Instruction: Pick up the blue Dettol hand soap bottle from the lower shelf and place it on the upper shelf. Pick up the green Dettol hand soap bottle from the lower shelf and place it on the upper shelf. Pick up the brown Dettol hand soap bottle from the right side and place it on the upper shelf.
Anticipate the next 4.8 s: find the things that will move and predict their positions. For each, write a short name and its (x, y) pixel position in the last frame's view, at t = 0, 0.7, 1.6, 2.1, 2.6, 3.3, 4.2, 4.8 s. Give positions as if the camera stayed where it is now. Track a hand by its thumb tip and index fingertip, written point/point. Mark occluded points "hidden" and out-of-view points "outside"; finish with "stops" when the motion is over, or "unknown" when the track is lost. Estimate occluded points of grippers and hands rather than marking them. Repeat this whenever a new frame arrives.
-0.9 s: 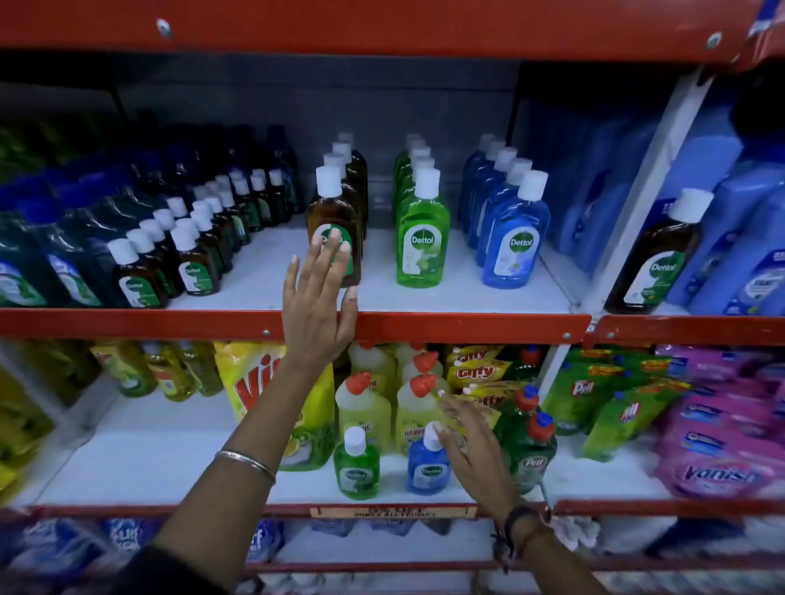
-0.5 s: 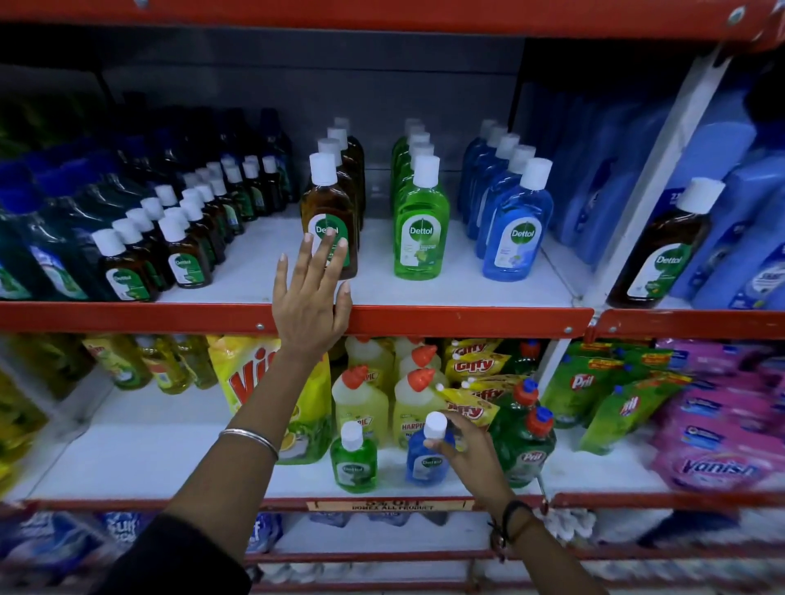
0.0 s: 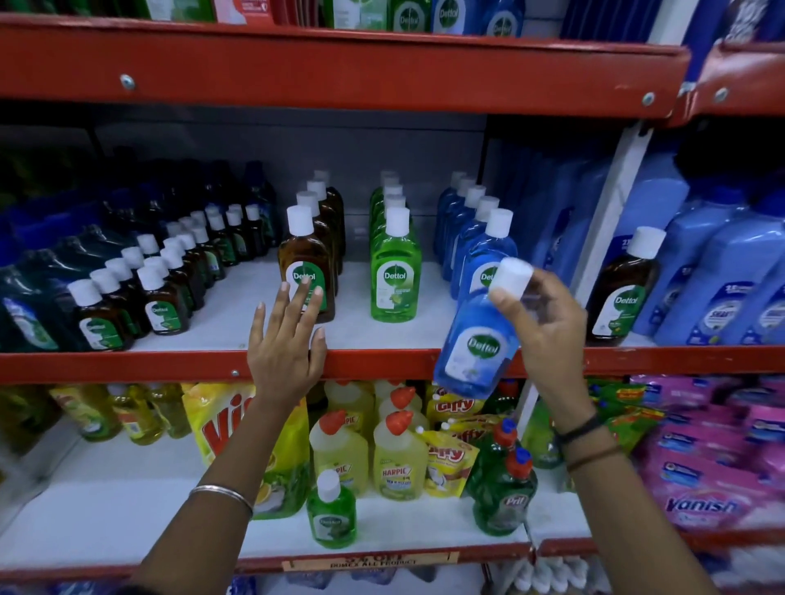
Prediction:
blue Dettol bottle: (482, 336) (497, 295) stops
green Dettol bottle: (331, 513) (331, 513) (328, 514) (354, 448) (406, 287) (395, 294) stops
brown Dettol bottle: (623, 292) (623, 292) (623, 292) (623, 292) (623, 292) (623, 292) (622, 295) (509, 292)
left hand: (316, 324)/(313, 285) (315, 325)/(311, 283) (287, 329)/(281, 291) (288, 327)/(283, 288) (287, 328)/(283, 290) (288, 328)/(284, 289) (283, 330)/(276, 295) (260, 329)/(251, 290)
right hand: (492, 291)/(506, 269) (497, 252)/(506, 238) (311, 512)/(326, 470) (351, 420)/(360, 390) (415, 229)/(426, 219) (401, 255)/(413, 232) (627, 251)/(651, 235) (512, 202)/(561, 191)

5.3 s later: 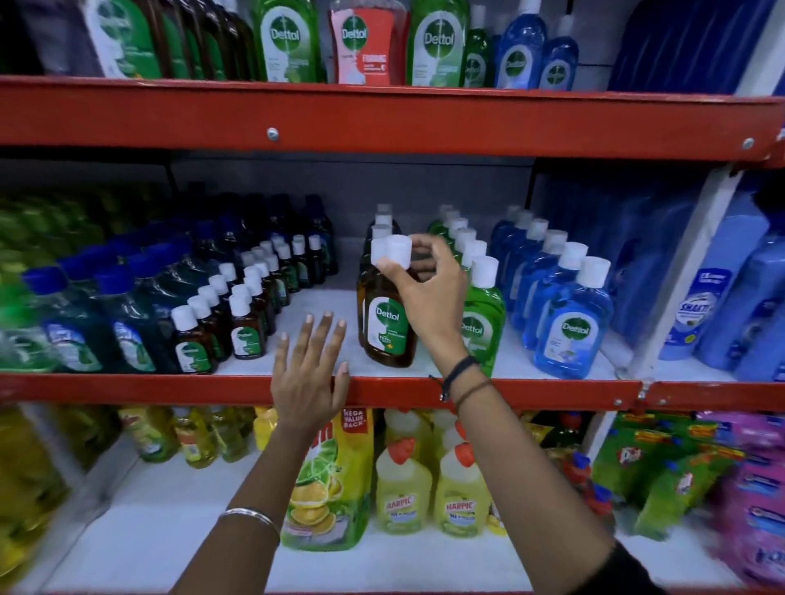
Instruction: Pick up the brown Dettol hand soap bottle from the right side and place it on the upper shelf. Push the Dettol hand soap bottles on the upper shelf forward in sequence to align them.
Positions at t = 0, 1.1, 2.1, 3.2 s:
left hand: (341, 354)/(337, 314) (349, 329)/(353, 296) (460, 313)/(458, 288) (575, 309)/(553, 294)
right hand: (377, 257)/(403, 243) (418, 316)/(392, 317) (535, 323)/(508, 305) (653, 322)/(610, 305)

